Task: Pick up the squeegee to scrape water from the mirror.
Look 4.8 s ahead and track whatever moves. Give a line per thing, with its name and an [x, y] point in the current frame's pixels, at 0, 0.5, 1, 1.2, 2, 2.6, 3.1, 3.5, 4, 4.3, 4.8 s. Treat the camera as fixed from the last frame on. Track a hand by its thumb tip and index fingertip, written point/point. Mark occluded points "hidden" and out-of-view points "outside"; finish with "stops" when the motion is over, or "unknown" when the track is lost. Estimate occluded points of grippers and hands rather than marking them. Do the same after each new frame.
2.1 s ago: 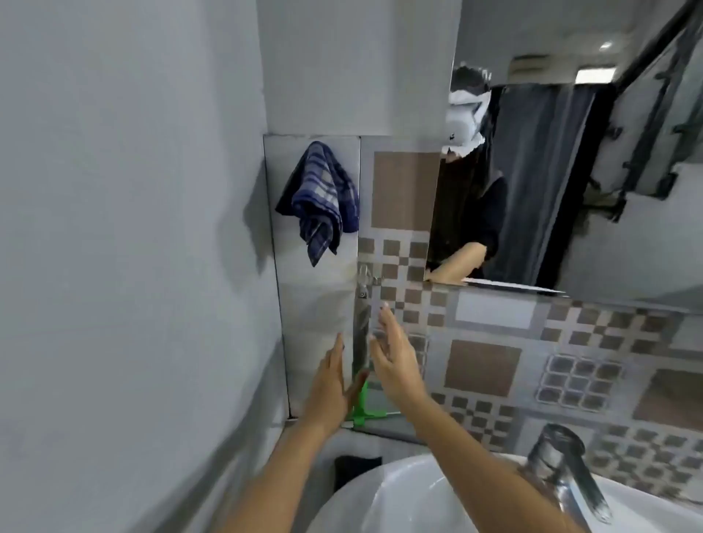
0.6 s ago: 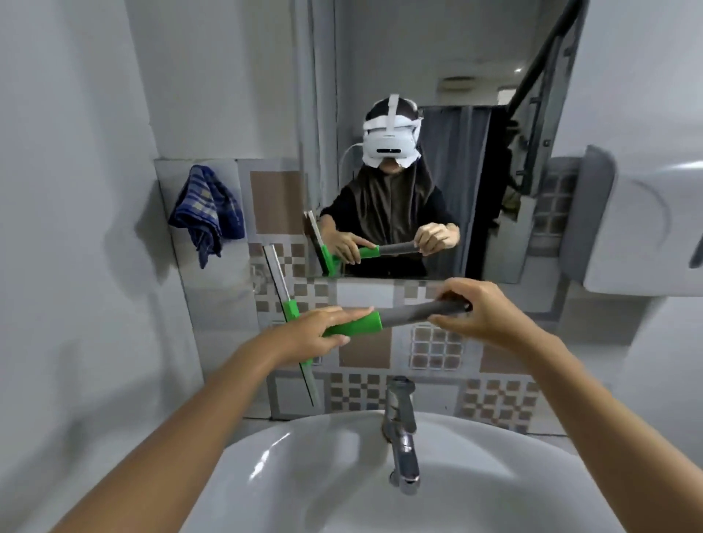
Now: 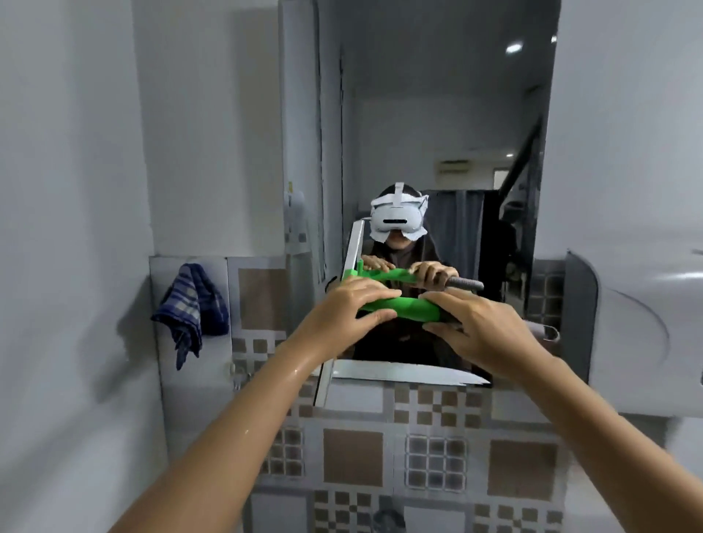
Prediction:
green and gray squeegee: [404, 309] [379, 100] [321, 89] [326, 85] [426, 80] [474, 117] [411, 157] [330, 179] [368, 184] [411, 185] [494, 224]
left hand: [393, 305]/[398, 281] [321, 230]/[303, 203] [329, 242]/[302, 204] [329, 242]/[302, 203] [329, 242]/[302, 207] [330, 238]/[304, 206] [329, 251]/[303, 205] [324, 273]/[299, 226] [336, 302]/[305, 255] stops
right hand: [422, 318]/[416, 287] [404, 118]/[396, 91] [347, 102]/[340, 89] [352, 100]/[343, 81] [452, 108]/[450, 84] [475, 156]/[490, 148] [401, 180]/[423, 177] [338, 208]/[363, 182] [386, 210]/[396, 176] [430, 210]/[432, 174] [502, 254]/[511, 224]

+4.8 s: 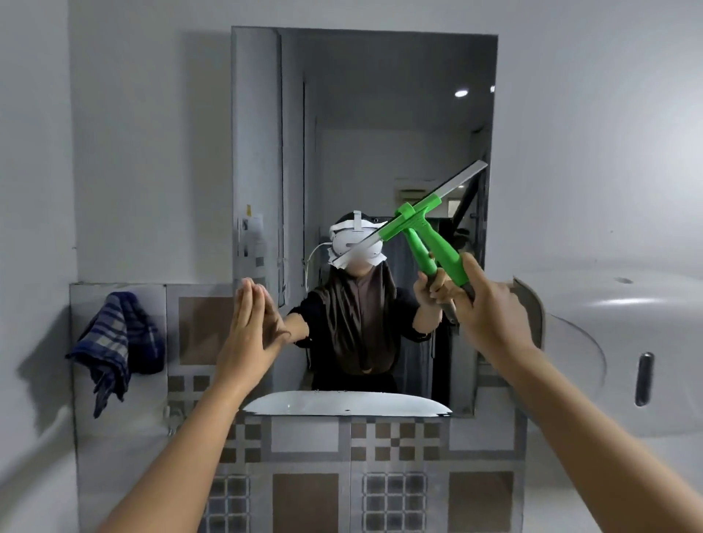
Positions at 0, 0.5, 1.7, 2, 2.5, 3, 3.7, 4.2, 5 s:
green and gray squeegee: [445, 253] [398, 288] [332, 337] [396, 349] [419, 402] [333, 434] [307, 448] [411, 468] [385, 483]
left hand: [294, 332]/[253, 280] [266, 221]/[259, 192] [285, 251]/[271, 208] [287, 268]/[271, 230] [287, 282]/[276, 238] [284, 291]/[274, 248] [283, 341]/[274, 298] [291, 365]/[278, 323] [350, 420]/[359, 386]
right hand: [454, 283]/[461, 253] [392, 312]/[410, 302] [361, 384]/[369, 337] [420, 389]/[424, 337] [422, 433]/[445, 400] [325, 461]/[346, 444] [332, 476]/[344, 434] [423, 503]/[438, 468] [404, 521]/[413, 477]

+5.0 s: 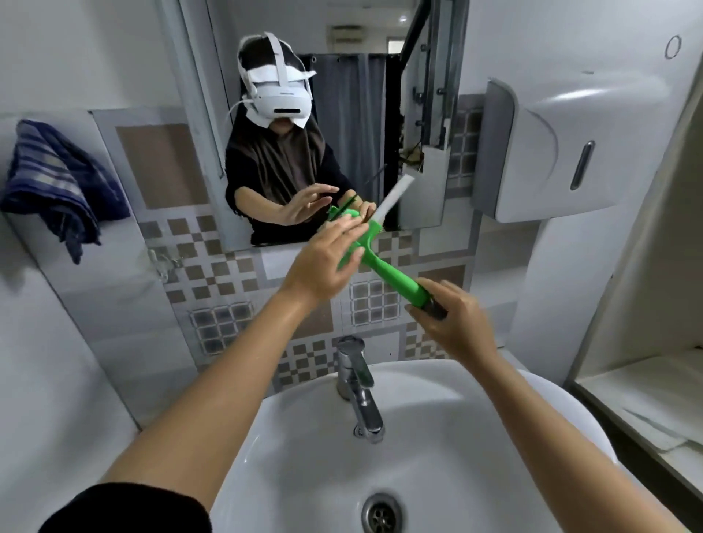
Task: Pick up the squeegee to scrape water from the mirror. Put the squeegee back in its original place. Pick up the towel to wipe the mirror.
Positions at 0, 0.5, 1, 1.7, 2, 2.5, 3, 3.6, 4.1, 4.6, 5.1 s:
green and gray squeegee: [398, 280] [349, 269] [257, 301] [176, 399] [186, 409] [195, 393] [202, 386] stops
blue plaid towel: [60, 187] [60, 187] [60, 187] [60, 187] [60, 187] [60, 187] [60, 187] [111, 200] [142, 186] [236, 221] [296, 241]
left hand: [358, 248]/[361, 223] [334, 278]/[333, 262] [255, 319]/[249, 283] [188, 412]/[160, 374] [198, 423]/[174, 386] [204, 402]/[186, 372] [50, 256]/[50, 238] [95, 189]/[87, 139] [161, 160]/[119, 108] [234, 181]/[240, 145] [296, 207]/[303, 164]
right hand: [407, 311]/[410, 283] [381, 268]/[379, 233] [254, 277]/[293, 238] [164, 389]/[178, 341] [174, 398]/[189, 352] [190, 388]/[193, 347] [167, 277]/[158, 267] [115, 149]/[106, 147] [145, 72]/[124, 66] [276, 176]/[281, 158] [315, 206]/[324, 184]

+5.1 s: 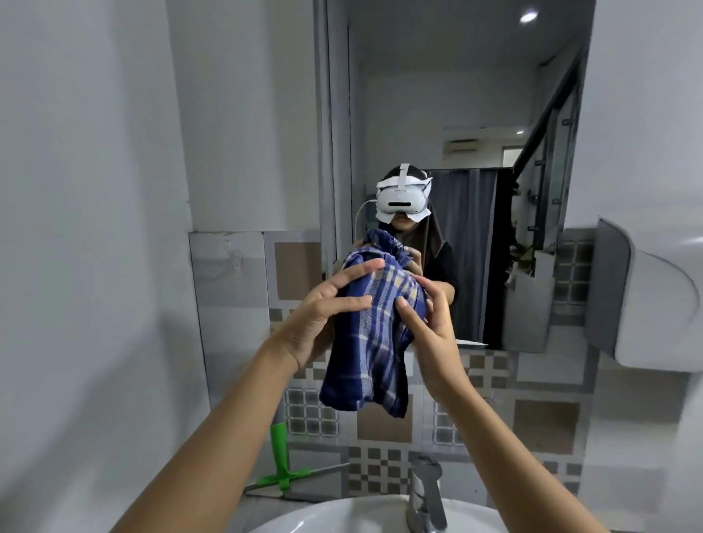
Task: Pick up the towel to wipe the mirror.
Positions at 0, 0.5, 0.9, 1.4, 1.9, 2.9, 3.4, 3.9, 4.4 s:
blue plaid towel: [371, 332] [372, 328] [386, 203] [408, 126] [404, 127] [547, 70] [397, 114] [495, 167] [369, 230]
left hand: [375, 303]/[388, 264] [348, 302]/[352, 278] [359, 172]/[358, 150] [393, 101]/[386, 63] [361, 104]/[352, 67] [355, 124]/[344, 91] [346, 50]/[333, 10] [374, 101]/[365, 60] [368, 138]/[360, 97]
right hand: [395, 300]/[407, 278] [386, 293]/[392, 277] [406, 167]/[408, 154] [434, 82]/[451, 66] [390, 93]/[407, 62] [525, 22]/outside [364, 89]/[394, 54] [450, 161]/[463, 128] [334, 217]/[349, 187]

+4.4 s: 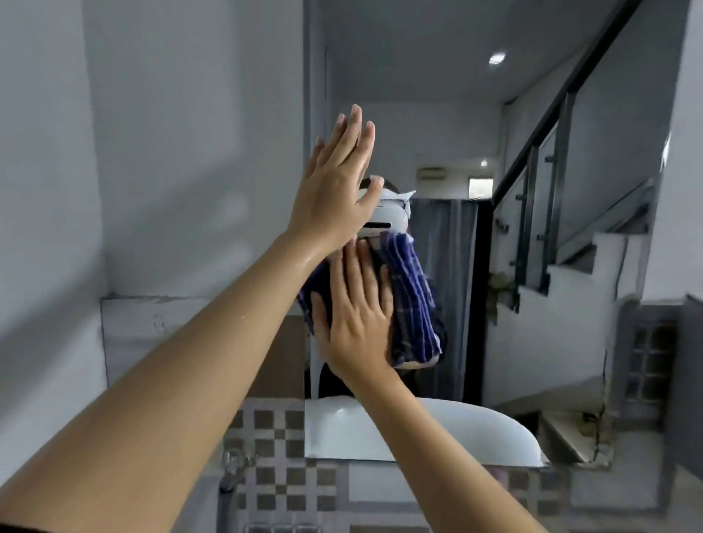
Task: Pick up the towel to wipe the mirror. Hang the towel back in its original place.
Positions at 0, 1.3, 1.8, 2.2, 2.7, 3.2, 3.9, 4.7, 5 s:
blue plaid towel: [376, 302] [566, 437] [409, 442] [342, 447] [258, 526] outside outside [156, 364] [157, 382]
left hand: [378, 173]/[368, 115] [370, 329]/[357, 287] [335, 373]/[335, 352] [297, 403]/[298, 395] [263, 456]/[274, 448] outside outside [123, 310]/[137, 302] [136, 329]/[141, 323]
right hand: [326, 284]/[349, 241] [522, 405]/[557, 371] [399, 405]/[445, 397] [309, 414]/[353, 391] [300, 499]/[298, 449] outside outside [196, 307]/[192, 307] [191, 322]/[191, 331]

